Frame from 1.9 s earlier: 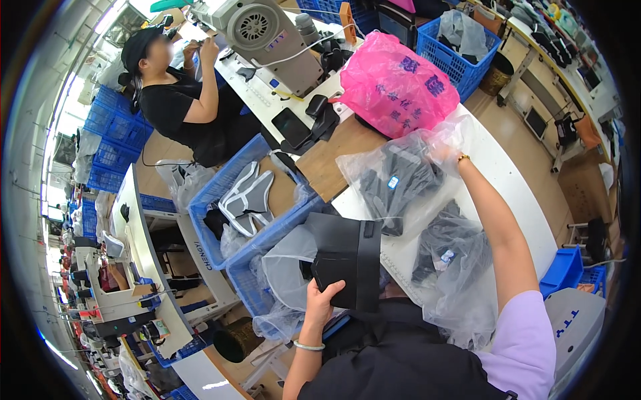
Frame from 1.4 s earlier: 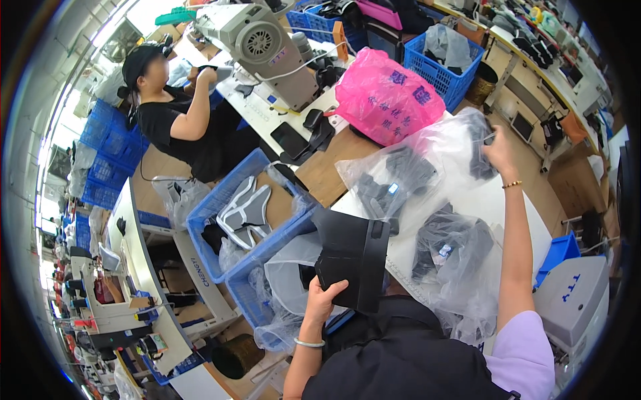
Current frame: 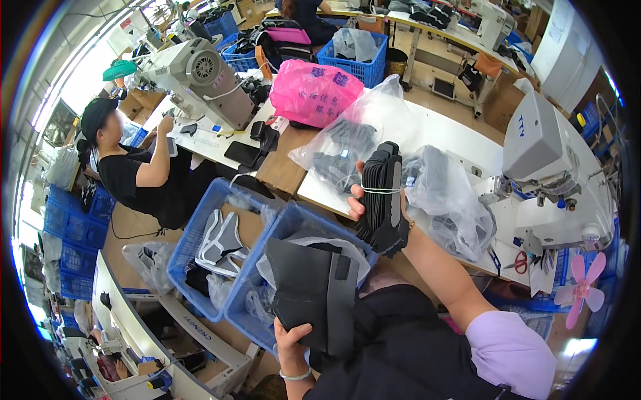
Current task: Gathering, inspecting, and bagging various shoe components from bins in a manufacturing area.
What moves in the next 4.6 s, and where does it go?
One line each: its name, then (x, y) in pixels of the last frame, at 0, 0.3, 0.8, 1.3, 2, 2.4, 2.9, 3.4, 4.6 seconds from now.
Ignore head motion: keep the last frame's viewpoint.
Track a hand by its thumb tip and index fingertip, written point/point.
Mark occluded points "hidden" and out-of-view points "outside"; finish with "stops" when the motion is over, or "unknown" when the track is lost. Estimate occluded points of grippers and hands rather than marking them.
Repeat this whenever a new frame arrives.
flat black shoe panels: (312, 292) (314, 303) (319, 308) (316, 306) (340, 299) (350, 299) (350, 292) (350, 285) (315, 264)
banded bundle of black and gray strips: (382, 197) (370, 204) (361, 196) (338, 184) (338, 186) (334, 187) (331, 184) (332, 180) (426, 101)
left hand: (307, 327)/(300, 297) (308, 336)/(302, 308) (315, 338)/(311, 317) (319, 332)/(312, 313) (347, 325)/(341, 307) (356, 323)/(350, 305) unknown
right hand: (388, 186)/(355, 163) (375, 191)/(343, 167) (370, 194)/(341, 171) (345, 187)/(340, 171) (345, 191)/(344, 167) (338, 195)/(338, 170) (334, 192)/(335, 171) (336, 188)/(339, 166) (425, 94)/(425, 95)

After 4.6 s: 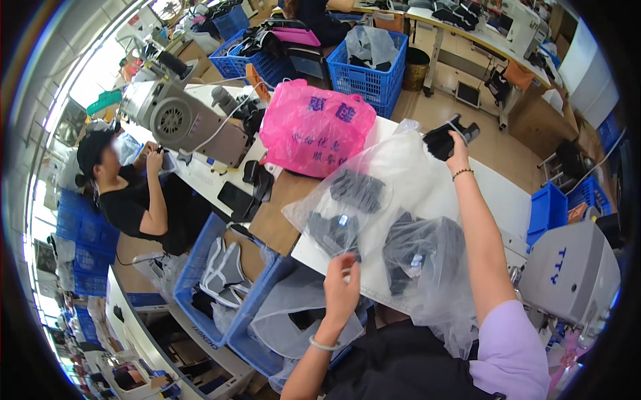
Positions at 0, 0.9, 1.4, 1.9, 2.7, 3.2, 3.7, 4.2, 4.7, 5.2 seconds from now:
banded bundle of black and gray strips: (450, 138) (363, 259) (205, 394) hidden hidden hidden hidden hidden hidden hidden
large clear bag of strip bundles: (353, 198) (304, 235) (192, 381) (261, 343) hidden hidden hidden hidden hidden hidden
clear bag of dark parts with white label: (419, 258) (419, 258) (419, 258) (419, 258) (431, 248) (390, 273) (350, 327) outside outside outside
left hand: (357, 264)/(352, 255) (319, 179)/(331, 160) (122, 383)/(83, 359) (247, 369)/(250, 365) (436, 252)/(425, 249) (378, 228)/(374, 227) (271, 316)/(264, 293) outside (436, 272)/(439, 270) (484, 339)/(497, 332)
right hand: (449, 130)/(449, 129) (357, 232)/(347, 213) (241, 385)/(217, 383) (448, 356)/(445, 346) (431, 303)/(431, 290) (467, 278)/(462, 275) outside outside/(409, 399) outside outside

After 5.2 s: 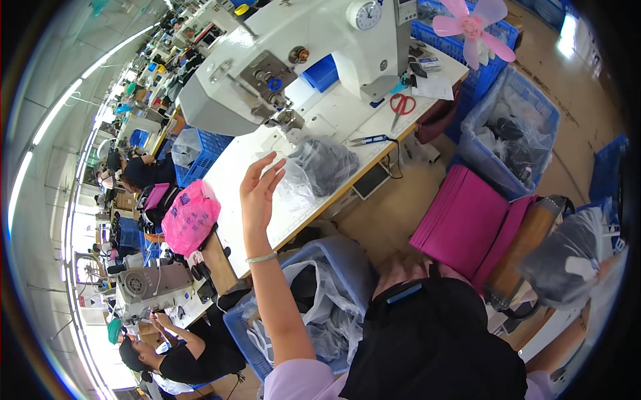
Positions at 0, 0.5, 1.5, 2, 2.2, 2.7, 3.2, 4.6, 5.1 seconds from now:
clear bag of dark parts with white label: (569, 262) (565, 273) (555, 301) (558, 300) (554, 290) (550, 308) (533, 278) (554, 212) (579, 152)
clear bag of black parts with blue label: (320, 168) (295, 183) (303, 196) (319, 204) (296, 200) (308, 196) (284, 198) (336, 148) (454, 153)
left hand: (267, 177)/(266, 165) (271, 211)/(272, 204) (251, 236)/(252, 221) (261, 235)/(257, 221) (247, 232)/(250, 227) (287, 213)/(272, 186) (240, 204)/(236, 209) (295, 130)/(294, 124) (437, 133)/(431, 128)

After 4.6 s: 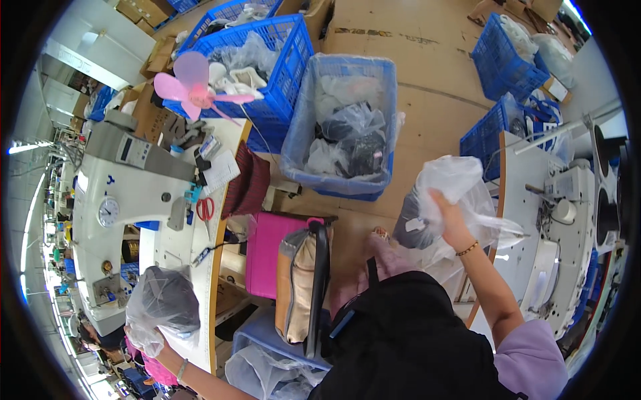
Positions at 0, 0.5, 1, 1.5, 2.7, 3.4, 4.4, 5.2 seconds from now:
clear bag of dark parts with white label: (433, 205) (435, 142) (392, 144) (409, 74) (356, 89) stops
clear bag of black parts with blue label: (163, 303) (237, 261) (320, 167) (372, 164) (384, 209) (384, 352) outside (360, 120)
left hand: (134, 314)/(133, 307) (188, 281)/(187, 272) (300, 179)/(308, 169) (378, 161)/(377, 166) (400, 232)/(398, 217) (394, 335)/(394, 326) outside (375, 196)/(370, 170)
right hand: (433, 195)/(425, 193) (468, 108)/(452, 111) (394, 133)/(382, 128) (405, 73)/(407, 78) (401, 87)/(389, 88) (291, 238)/(286, 247) outside (387, 99)/(384, 114)

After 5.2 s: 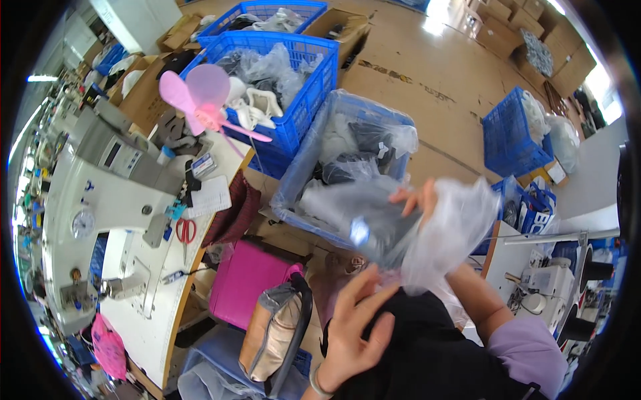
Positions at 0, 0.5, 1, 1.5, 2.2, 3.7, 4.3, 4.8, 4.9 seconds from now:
clear bag of black parts with blue label: (386, 222) (373, 126) (338, 135) (338, 138) (337, 130) (337, 130) (337, 130) (337, 128) (332, 129)
clear bag of dark parts with pink label: (351, 170) (351, 170) (348, 186) (346, 176) (344, 159) (358, 146) (354, 150) (356, 143) (355, 149)
left hand: (385, 312)/(387, 288) (368, 201)/(353, 204) (350, 211)/(346, 209) (355, 201)/(353, 200) (347, 171)/(350, 171) (348, 138)/(352, 141) (338, 163)/(341, 165) (353, 171)/(352, 173) (355, 177)/(353, 176)
right hand: (416, 199)/(407, 211) (392, 99)/(388, 102) (353, 115)/(353, 122) (351, 117)/(351, 125) (361, 150)/(362, 147) (345, 161)/(337, 153) (372, 155)/(359, 150) (356, 116)/(356, 113) (358, 126)/(358, 124)

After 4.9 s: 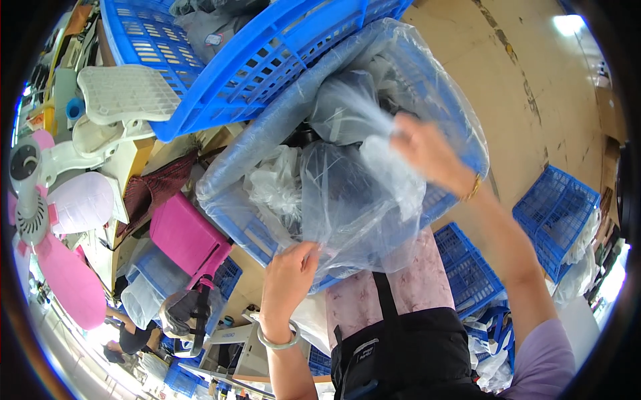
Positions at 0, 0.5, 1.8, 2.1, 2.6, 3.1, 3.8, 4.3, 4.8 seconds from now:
clear bag of dark parts with white label: (396, 170) (396, 170) (390, 177) (391, 177) (457, 171) (456, 180) (482, 187) stops
clear bag of black parts with blue label: (348, 108) (361, 115) (382, 117) (383, 115) (375, 109) (375, 109) (373, 124) (386, 127) (362, 135)
clear bag of dark parts with pink label: (351, 205) (372, 223) stops
left hand: (315, 256)/(316, 245) (389, 208)/(388, 173) (308, 134)/(311, 133) (301, 134)/(309, 133) (417, 162)/(406, 145) (403, 170)/(402, 174) (413, 219)/(410, 220) (362, 165)/(298, 131) (293, 152)/(288, 130)
right hand: (398, 142)/(403, 134) (384, 204)/(381, 170) (400, 201)/(408, 182) (399, 205)/(404, 193) (510, 165)/(503, 175) (507, 173)/(503, 176) (399, 174)/(383, 160) (373, 216)/(362, 215) (381, 206)/(352, 194)

